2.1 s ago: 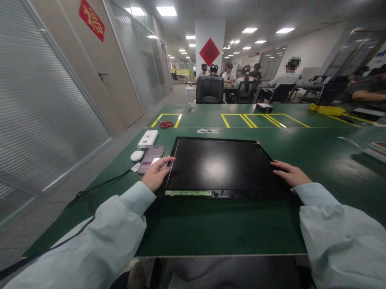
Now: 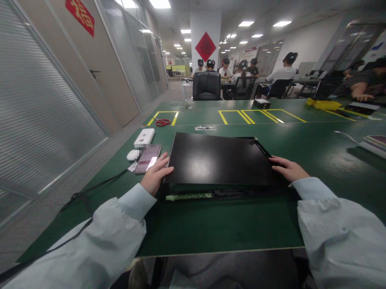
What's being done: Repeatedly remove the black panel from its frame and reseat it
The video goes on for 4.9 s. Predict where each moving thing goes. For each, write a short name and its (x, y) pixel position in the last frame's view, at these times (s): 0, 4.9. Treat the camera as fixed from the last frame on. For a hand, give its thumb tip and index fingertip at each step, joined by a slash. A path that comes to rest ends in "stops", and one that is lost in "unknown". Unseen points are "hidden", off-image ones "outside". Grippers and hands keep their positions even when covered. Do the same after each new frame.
black rectangular panel: (218, 157) (247, 129)
right hand: (271, 166)/(266, 161) (306, 155)/(309, 141)

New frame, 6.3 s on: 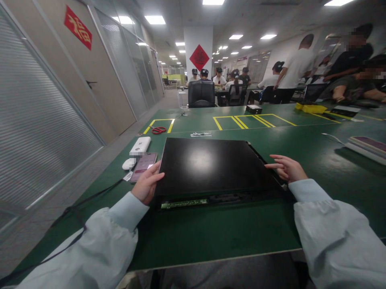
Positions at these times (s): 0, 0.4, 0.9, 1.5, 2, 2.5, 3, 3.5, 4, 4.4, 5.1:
left hand: (167, 175)/(168, 160) (172, 176)/(173, 164) (173, 175)/(172, 166) (172, 173)/(171, 164) (171, 175)/(169, 163) (171, 177)/(170, 167) (170, 176)/(167, 168) (171, 183)/(169, 176) (172, 181)/(170, 175) (171, 180)/(170, 170) (171, 181)/(169, 170)
right hand: (274, 160)/(271, 157) (274, 161)/(272, 159) (268, 165)/(267, 163) (268, 165)/(266, 164) (272, 163)/(268, 162) (269, 168)/(263, 166) stops

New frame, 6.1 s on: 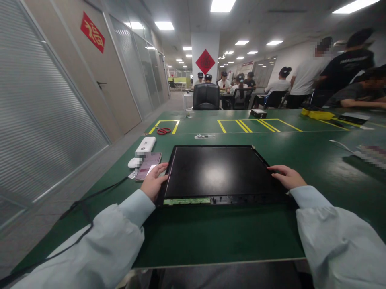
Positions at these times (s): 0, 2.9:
black rectangular panel: (218, 169) (219, 160)
left hand: (170, 175)/(167, 165) (174, 174)/(173, 157)

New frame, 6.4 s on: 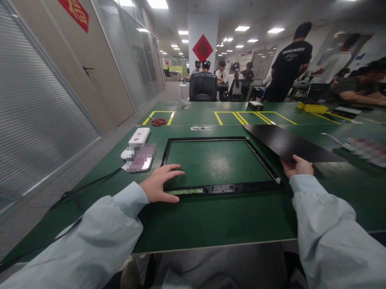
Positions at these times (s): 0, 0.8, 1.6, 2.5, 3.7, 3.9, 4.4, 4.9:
black rectangular panel: (287, 142) (239, 137) (214, 149) (210, 154) (212, 156) stops
left hand: (177, 200)/(184, 173) (165, 156)/(169, 154) (164, 161)/(166, 148) (163, 161)/(165, 151) (169, 164)/(168, 156) (168, 163)/(168, 155) (170, 165)/(170, 157) (170, 165)/(171, 158)
right hand: (290, 158)/(305, 155) (285, 155)/(287, 145) (280, 155)/(273, 145) (273, 154)/(265, 151) (270, 157)/(265, 154) (269, 158)/(264, 154) (267, 159)/(263, 156) (264, 159)/(260, 155)

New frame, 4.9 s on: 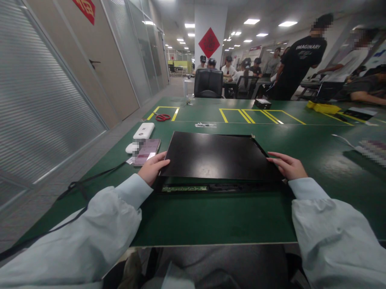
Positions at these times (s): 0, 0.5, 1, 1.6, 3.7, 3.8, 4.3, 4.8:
right hand: (270, 159)/(266, 154) (270, 160)/(267, 155) (269, 163)/(267, 160) (265, 166)/(262, 160) stops

